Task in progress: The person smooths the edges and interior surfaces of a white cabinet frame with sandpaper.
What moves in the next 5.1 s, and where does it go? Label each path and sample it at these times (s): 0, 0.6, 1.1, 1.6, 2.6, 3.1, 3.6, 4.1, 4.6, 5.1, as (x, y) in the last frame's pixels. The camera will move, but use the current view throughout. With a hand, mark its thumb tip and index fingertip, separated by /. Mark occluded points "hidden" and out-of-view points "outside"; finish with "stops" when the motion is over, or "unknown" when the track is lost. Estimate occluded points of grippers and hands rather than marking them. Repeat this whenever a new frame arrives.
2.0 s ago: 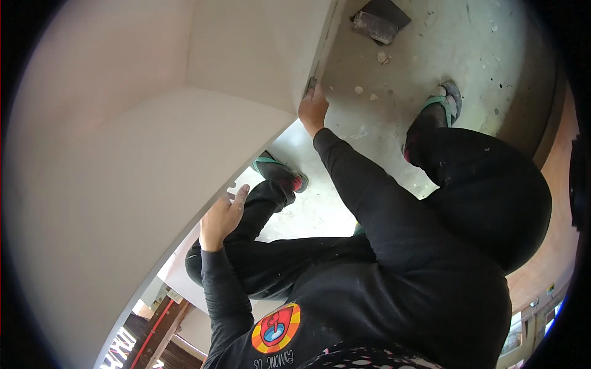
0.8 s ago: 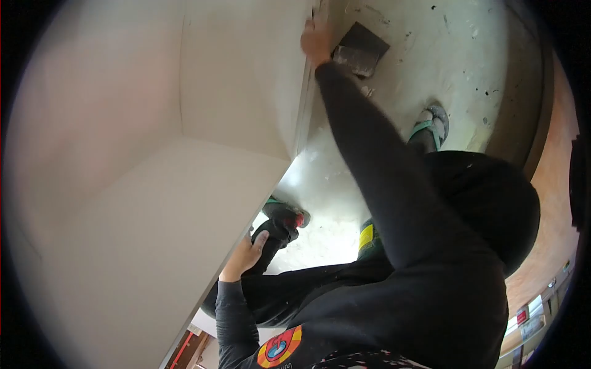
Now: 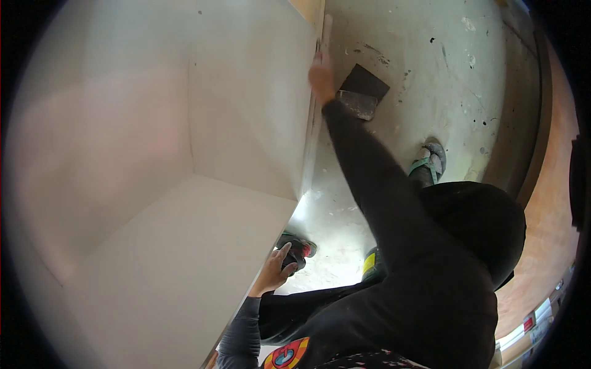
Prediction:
small folded gray sandpaper: (318, 46) outside outside (317, 15) outside outside hidden (272, 18) (87, 10) hidden
left hand: (296, 265)/(288, 243) (295, 260)/(286, 239) (293, 264)/(285, 244) (291, 263)/(281, 243) (291, 271)/(282, 250) (292, 277)/(282, 255) (300, 280)/(288, 255) (333, 283)/(298, 249) outside/(76, 17) unknown
right hand: (317, 52)/(318, 43) outside (288, 1)/outside (301, 24)/(302, 5) outside outside unknown

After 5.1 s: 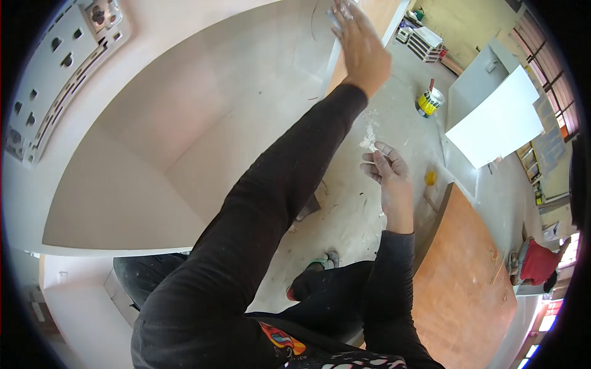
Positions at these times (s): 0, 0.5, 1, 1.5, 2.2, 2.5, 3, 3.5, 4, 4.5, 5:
small folded gray sandpaper: (334, 18) (326, 46) (329, 33) (346, 15) (310, 113) (306, 127) (302, 146) (304, 140) (313, 103) (314, 63) (257, 281)
left hand: (372, 41)/(348, 4) (353, 71)/(334, 41) (357, 59)/(339, 28) (340, 37)/(336, 16) (310, 111)/(309, 96) (324, 75)/(323, 68) (303, 145)/(301, 142) (304, 144)/(306, 141) (318, 118)/(316, 96) (332, 91)/(327, 77) (259, 269)/(260, 274)
right hand: (379, 152)/(376, 145) (375, 160)/(372, 152) (362, 149)/(358, 143) (354, 158)/(353, 150) (349, 177)/(351, 163) (345, 192)/(347, 173) (318, 234)/(318, 206) (311, 245)/(309, 216) (305, 249)/(303, 222) (314, 248)/(320, 237) (329, 239)/(333, 215)

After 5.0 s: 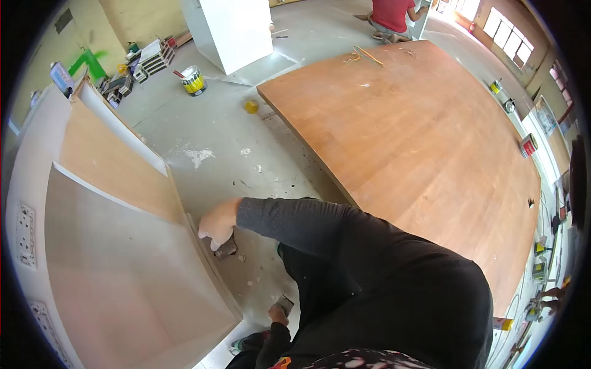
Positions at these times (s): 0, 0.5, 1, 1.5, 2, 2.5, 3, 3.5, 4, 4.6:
small folded gray sandpaper: (284, 304) (260, 304) (276, 305) (280, 304) (285, 299) (282, 309) (281, 308) (281, 303) (248, 276) (242, 244)
left hand: (273, 300)/(278, 300) (262, 298)/(264, 299) (277, 300)/(277, 298) (271, 304)/(270, 302) (277, 306)/(273, 300) (273, 307)/(273, 301) (271, 307)/(270, 303) (274, 303)/(272, 298) (250, 283)/(249, 280) (272, 293)/(275, 292)
right hand: (215, 249)/(203, 236) (222, 187)/(219, 170) (227, 200)/(221, 191) (223, 196)/(220, 186) (226, 201)/(222, 190) (224, 211)/(218, 196) (224, 212)/(218, 196) (216, 252)/(199, 250) (228, 239)/(218, 225) (227, 238)/(218, 224)

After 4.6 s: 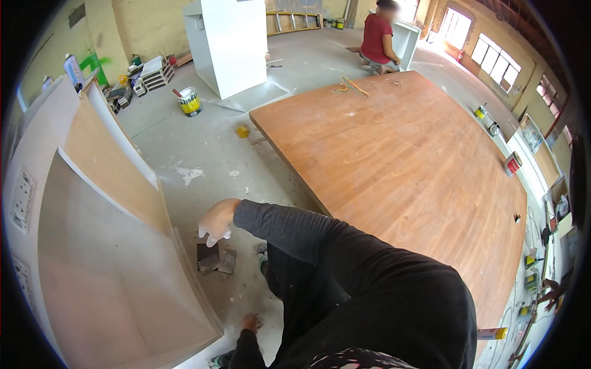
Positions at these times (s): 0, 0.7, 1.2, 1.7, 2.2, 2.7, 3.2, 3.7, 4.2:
left hand: (255, 312)/(257, 311) (255, 316)/(254, 314) (251, 316)/(253, 316) (274, 333)/(270, 330) (269, 303)/(269, 305) unknown
right hand: (213, 246)/(205, 234) (212, 246)/(205, 234) (211, 242)/(218, 235) (214, 270)/(210, 263) (224, 244)/(225, 246) outside outside (280, 63)/(284, 71) (234, 36)/(236, 43)

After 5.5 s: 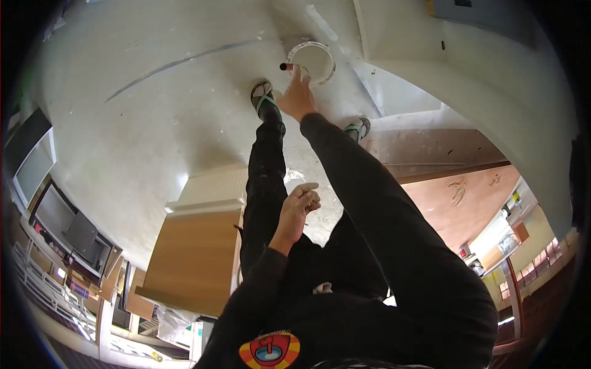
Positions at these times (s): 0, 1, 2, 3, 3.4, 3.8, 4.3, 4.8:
red-handled paintbrush: (289, 67) (303, 88) hidden hidden hidden hidden hidden hidden
left hand: (311, 191)/(317, 185) (281, 181)/(289, 179) unknown
right hand: (273, 91)/(299, 64) (303, 99)/(306, 92) (478, 347)/(481, 346) unknown

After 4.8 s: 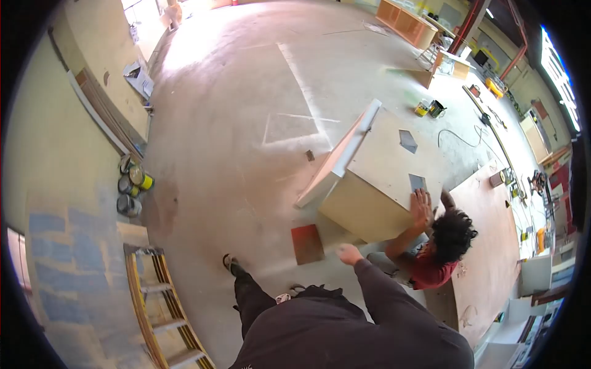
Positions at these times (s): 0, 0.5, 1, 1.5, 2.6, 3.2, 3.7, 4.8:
left hand: (254, 351)/(251, 352) (157, 149)/(158, 150) (206, 139)/(204, 140) (291, 62)/(289, 64) (376, 51)/(374, 53) (403, 59)/(402, 59) (434, 73)/(433, 74) (437, 82)/(438, 84)
right hand: (336, 251)/(338, 251) (286, 190)/(288, 192) (309, 131)/(310, 135) (336, 104)/(336, 107) (405, 84)/(404, 89) (432, 92)/(431, 95) (428, 83)/(427, 84) (421, 75)/(420, 76)

